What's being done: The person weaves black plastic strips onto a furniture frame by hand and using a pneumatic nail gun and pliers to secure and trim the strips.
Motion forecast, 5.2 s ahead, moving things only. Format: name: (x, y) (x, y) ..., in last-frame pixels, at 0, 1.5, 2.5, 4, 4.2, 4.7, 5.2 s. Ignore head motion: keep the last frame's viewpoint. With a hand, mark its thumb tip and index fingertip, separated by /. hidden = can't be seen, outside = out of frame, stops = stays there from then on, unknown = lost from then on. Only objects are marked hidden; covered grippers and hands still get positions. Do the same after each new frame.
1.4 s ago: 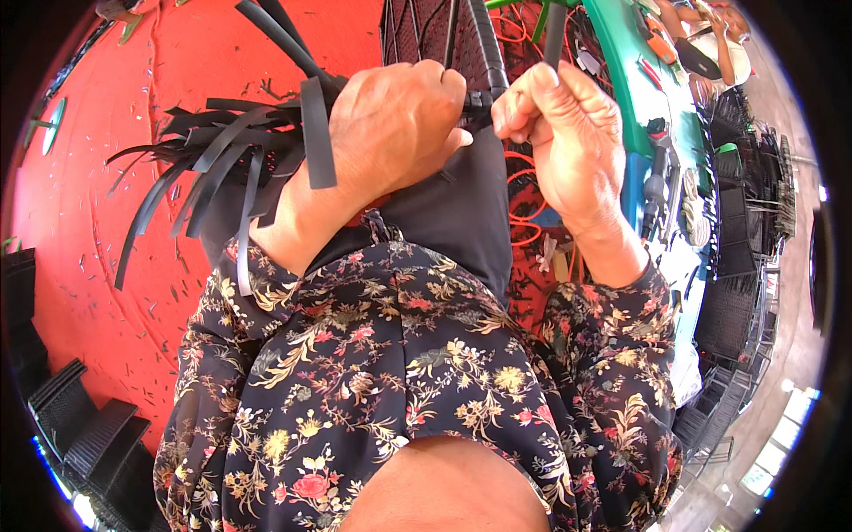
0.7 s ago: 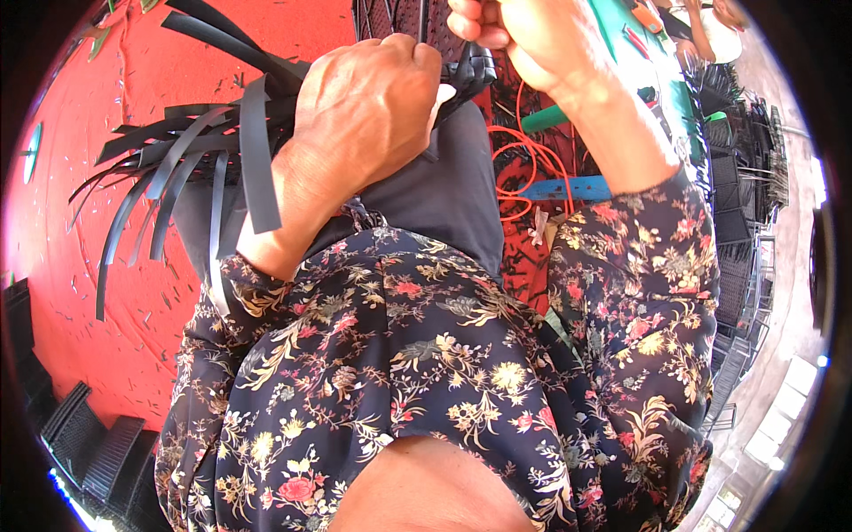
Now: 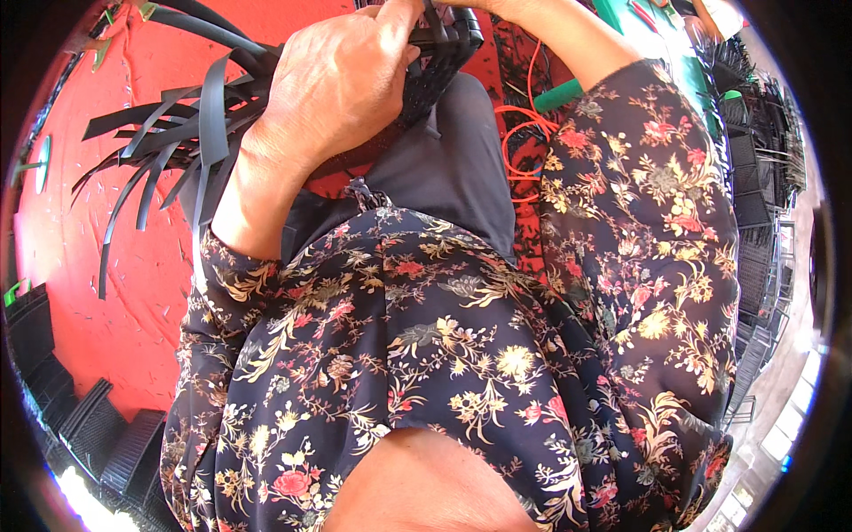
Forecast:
black woven furniture frame: (433, 60) (454, 50) (520, 88) (534, 96) (539, 101) (539, 106) (535, 107)
left hand: (396, 56)/(404, 9) (412, 58)/(445, 26) (428, 123)/(500, 79) (426, 108)/(502, 87) (438, 104)/(515, 85) (442, 97)/(515, 94) (434, 95)/(510, 89)
right hand: outside (412, 19)/(422, 17) (416, 34)/(421, 32) (426, 51)/(426, 53) (434, 58)/(434, 60) (442, 63)/(440, 68) (449, 69)/(447, 74)

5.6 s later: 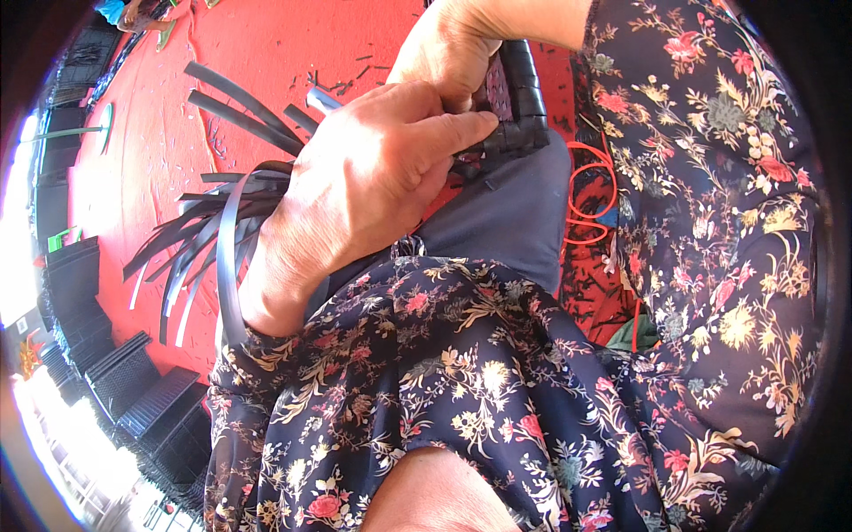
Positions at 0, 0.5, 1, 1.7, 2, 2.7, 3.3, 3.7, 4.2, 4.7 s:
black woven furniture frame: (506, 120) (500, 106) (494, 106) (497, 106) (476, 92) (421, 111) (420, 109) (423, 124) (421, 127) (411, 124)
black plastic strip: hidden hidden hidden (471, 157) (459, 132) (443, 90) (451, 105) (454, 114) (460, 118) (447, 101)
left hand: (426, 149)/(485, 120) (428, 134)/(478, 103) (427, 135)/(472, 106) (432, 141)/(474, 110) (427, 130)/(464, 103) (418, 100)/(445, 70) (421, 96)/(417, 88) (435, 101)/(430, 96) (440, 98)/(443, 93) (446, 84)/(451, 78)
right hand: (424, 112)/(429, 117) (429, 111)/(433, 117) (429, 105)/(433, 113) (425, 106)/(430, 113) (388, 60)/(386, 63) (444, 104)/(460, 101) (429, 173)/(450, 171) (420, 186)/(445, 184) (443, 149)/(471, 148) (440, 113)/(463, 108)

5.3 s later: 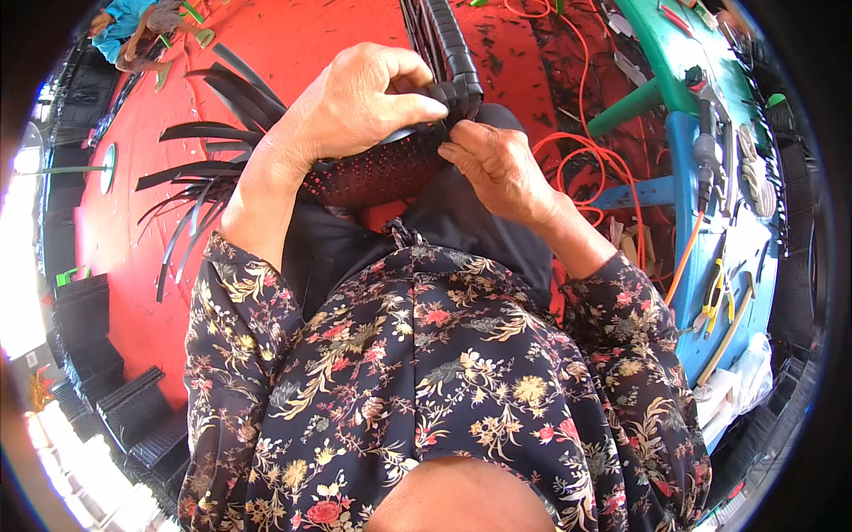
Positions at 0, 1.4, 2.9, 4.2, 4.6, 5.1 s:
black woven furniture frame: (410, 140) (447, 78) (406, 114) (410, 115) (391, 120) (427, 119)
gray pneumatic nail gun: (707, 144) (707, 144) (707, 144) (712, 131) (720, 113) (613, 142)
black plastic strip: (450, 120) hidden (431, 97) (435, 36) (428, 37) hidden
left hand: (432, 108)/(423, 99) (430, 130)/(442, 111) (434, 80)/(434, 76) (455, 80)/(450, 81) (445, 77)/(438, 74) (491, 76)/(459, 70)
right hand: (440, 151)/(463, 152) (439, 127)/(431, 159) (448, 104)/(481, 60) (693, 125)/(701, 131) (715, 128)/(716, 124) (615, 235)/(618, 210)

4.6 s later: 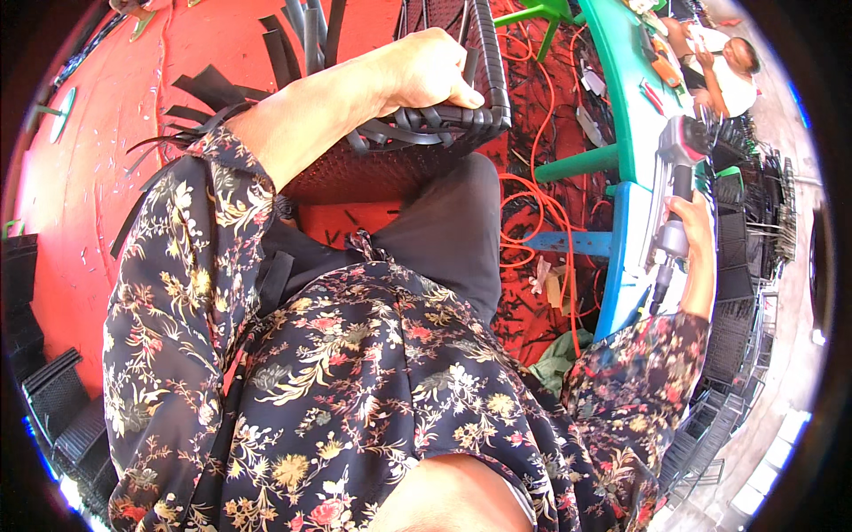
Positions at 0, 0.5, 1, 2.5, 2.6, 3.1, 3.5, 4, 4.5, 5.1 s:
black woven furniture frame: (406, 126) (435, 136) (452, 142) (450, 124) (445, 144) (417, 105) (398, 124) (432, 134) (432, 134) (439, 132)
gray pneumatic nail gun: (676, 193) (588, 204) (502, 197) (699, 256) (693, 264) (676, 225) stops
yellow-handled pliers: (644, 357) (644, 357) (644, 357) (644, 357) (644, 357) (644, 357) (644, 357) (672, 376) (583, 149) (562, 117)
black plastic strip: (470, 66) hidden hidden hidden (478, 65) (392, 47) (418, 50) (452, 55) (486, 63) (490, 68)
left hand: (469, 106)/(464, 101) (505, 118)/(480, 103) (521, 120)/(507, 109) (499, 112)/(480, 102) (484, 107)/(464, 101) (405, 77)/(400, 80) (438, 86)/(425, 83) (482, 83)/(470, 78) (476, 75)/(472, 71) (483, 87)/(487, 78)
right hand: (668, 204)/(669, 200) (592, 270)/(594, 252) (583, 265)/(578, 230) (666, 234)/(690, 221) (657, 226)/(688, 225) (674, 320)/(696, 325) (630, 388)/(655, 379) (671, 371)/(691, 376) (580, 185)/(605, 132) (565, 141)/(584, 118)

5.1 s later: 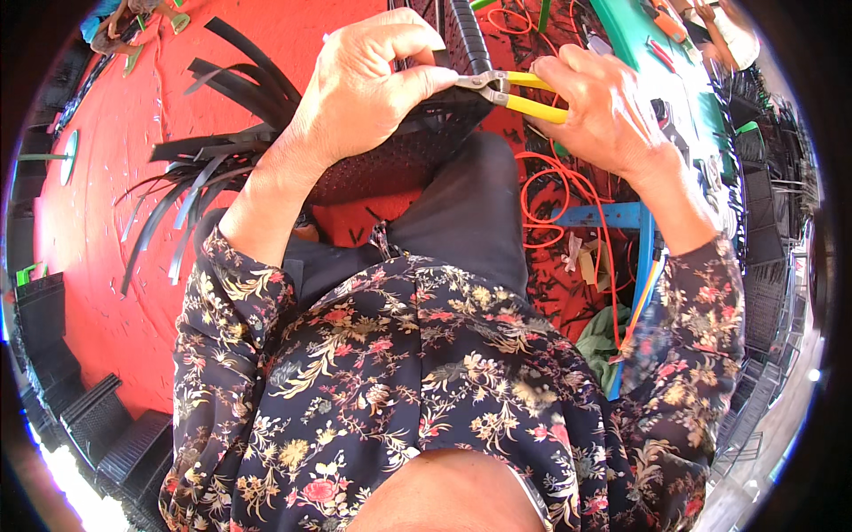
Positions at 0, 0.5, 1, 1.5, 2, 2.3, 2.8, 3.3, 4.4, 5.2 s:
black woven furniture frame: (413, 130) (382, 126) (382, 126) (375, 117) (363, 115) (377, 122) (382, 118) (382, 118) (426, 94) (422, 113)
yellow-handled pliers: (513, 90) (675, 302) (677, 299) stops
black plastic strip: hidden (381, 59) (381, 59) (381, 59) (395, 45) (407, 60) (412, 55) (540, 70) (478, 47) (507, 36)
left hand: (440, 79)/(441, 70) (458, 267)/(461, 257) (360, 225)/(345, 216) (382, 234)/(375, 216) (386, 231)/(382, 214) (408, 213)/(411, 190) (413, 227)/(419, 207) (406, 230)/(411, 213) (437, 159)/(437, 74) (444, 106)/(408, 88)
right hand: (535, 106)/(546, 78) (693, 264)/(695, 272) (610, 159)/(616, 135) (428, 98)/(427, 67) (435, 91)/(424, 57) (440, 98)/(439, 82) (437, 87)/(431, 66) (490, 79)/(496, 65) (473, 42)/(498, 55) (491, 36)/(477, 42)

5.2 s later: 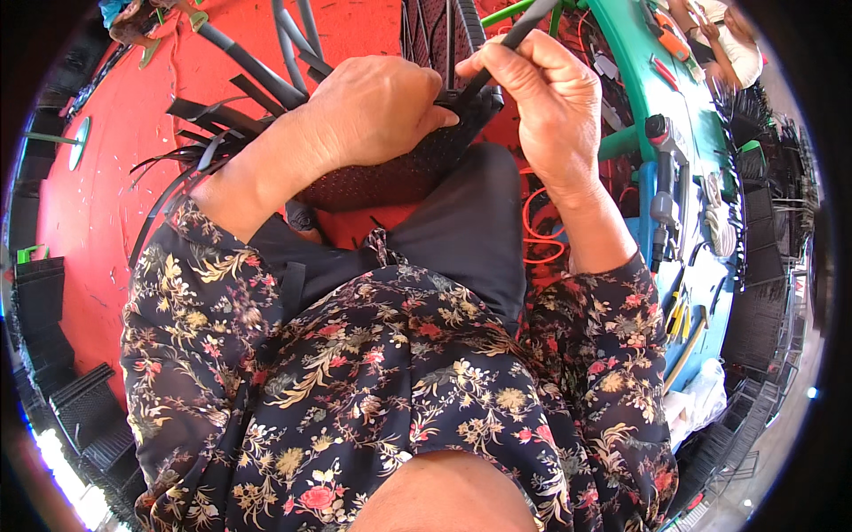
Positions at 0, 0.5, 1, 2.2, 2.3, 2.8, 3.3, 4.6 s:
black woven furniture frame: (419, 126) (440, 60) (449, 71) (477, 116) (476, 117) (485, 110) (513, 119) (537, 130)
black plastic strip: (506, 51) outside (488, 89) hidden hidden (473, 87) (487, 85) (504, 99)
left hand: (442, 119)/(407, 101) (468, 128)/(425, 108) (482, 138)/(446, 124) (435, 125)/(469, 98) (432, 125)/(465, 98) (434, 132)/(468, 100) (442, 148)/(494, 104) (453, 162)/(514, 116)
right hand: (489, 51)/(475, 57) (523, 12)/(522, 43) (440, 12)/(463, 17) (446, 78)/(451, 68) (444, 85)/(451, 79) (441, 84)/(430, 95) (454, 87)/(442, 99) (461, 89)/(440, 96)

